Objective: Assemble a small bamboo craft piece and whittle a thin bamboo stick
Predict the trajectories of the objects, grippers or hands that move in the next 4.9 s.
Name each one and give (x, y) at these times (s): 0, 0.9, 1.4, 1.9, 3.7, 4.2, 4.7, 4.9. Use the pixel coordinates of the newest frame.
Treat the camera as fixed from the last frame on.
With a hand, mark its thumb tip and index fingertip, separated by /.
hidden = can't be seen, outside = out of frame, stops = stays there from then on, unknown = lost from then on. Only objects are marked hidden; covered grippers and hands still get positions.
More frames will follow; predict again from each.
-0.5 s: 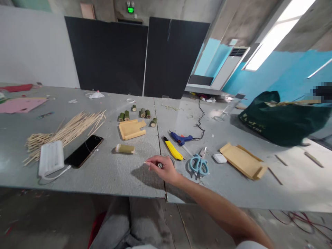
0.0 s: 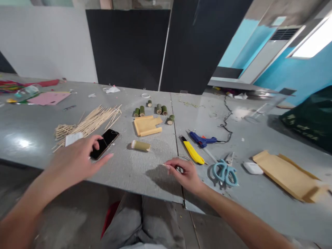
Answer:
black smartphone: (105, 144) (102, 132) (90, 134) (71, 147) (99, 141) (97, 146) stops
small thin bamboo stick: (164, 165) (166, 164) (165, 164) (164, 162) (167, 157) (175, 147) stops
left hand: (108, 153)/(101, 141) (95, 143)/(99, 131) (78, 145)/(85, 130) (55, 154)/(73, 140) (95, 148)/(90, 134) unknown
right hand: (166, 165)/(164, 167) (168, 165)/(165, 166) (168, 164)/(164, 165) (167, 162)/(164, 164) (169, 156)/(166, 157) (177, 149)/(174, 150) stops

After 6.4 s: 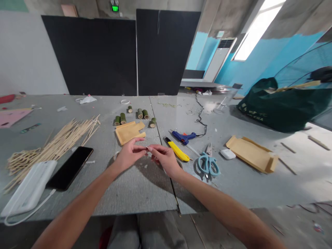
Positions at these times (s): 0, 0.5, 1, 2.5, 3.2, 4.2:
left hand: (148, 150)/(145, 140) (148, 147)/(146, 141) (149, 148)/(146, 145) (150, 150)/(150, 151) stops

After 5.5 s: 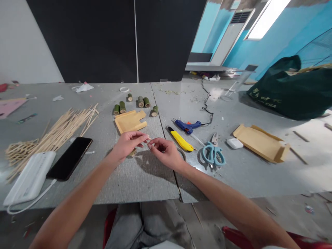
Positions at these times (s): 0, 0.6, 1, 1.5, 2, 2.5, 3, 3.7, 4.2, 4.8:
small thin bamboo stick: (148, 141) (148, 140) (144, 147) (145, 145) (145, 144) (145, 142) (152, 139) (151, 141) (149, 141) (147, 141)
right hand: (148, 145)/(148, 145) (147, 142)/(147, 146) (144, 148)/(144, 151) (144, 148)/(143, 150) (144, 146)/(144, 149) (146, 144)/(146, 146) (152, 136)/(153, 140) (150, 139)/(151, 143) (150, 141)/(150, 144) (148, 143)/(146, 145)

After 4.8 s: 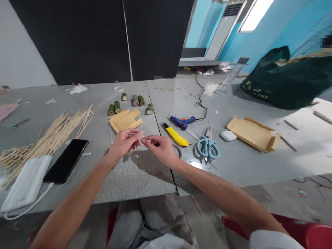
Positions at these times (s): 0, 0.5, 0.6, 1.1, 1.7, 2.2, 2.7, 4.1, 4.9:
left hand: (145, 131)/(141, 136) (144, 133)/(142, 136) (144, 133)/(142, 137) (145, 134)/(144, 138) (144, 135)/(143, 140) (145, 135)/(143, 141) (145, 134)/(144, 138) (144, 138)/(147, 137) (144, 139)/(150, 136)
right hand: (143, 140)/(141, 143) (141, 140)/(142, 143) (141, 140)/(142, 143) (142, 140)/(142, 142) (142, 139)/(141, 141) (141, 139)/(143, 143) (144, 139)/(143, 142) (146, 136)/(143, 140) (148, 135)/(145, 138)

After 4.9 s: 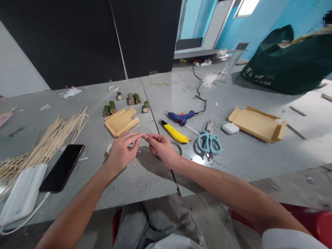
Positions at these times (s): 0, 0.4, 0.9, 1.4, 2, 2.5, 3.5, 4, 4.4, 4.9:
right hand: (143, 135)/(141, 138) (142, 135)/(140, 140) (142, 137)/(139, 140) (141, 138)/(139, 141) (141, 137)/(139, 141) (143, 138)/(140, 140) (142, 137)/(141, 143) (142, 138)/(139, 143) (142, 137)/(141, 145) (143, 136)/(142, 146)

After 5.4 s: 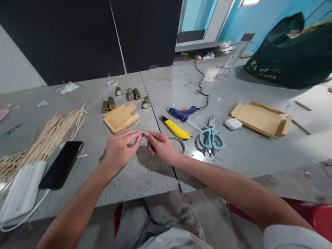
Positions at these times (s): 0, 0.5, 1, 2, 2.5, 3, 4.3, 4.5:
right hand: (143, 132)/(145, 144) (143, 132)/(143, 144) (144, 131)/(143, 142) (144, 132)/(141, 140) (145, 132)/(143, 141) (145, 134)/(142, 142) (146, 134)/(140, 137) (146, 133)/(141, 137)

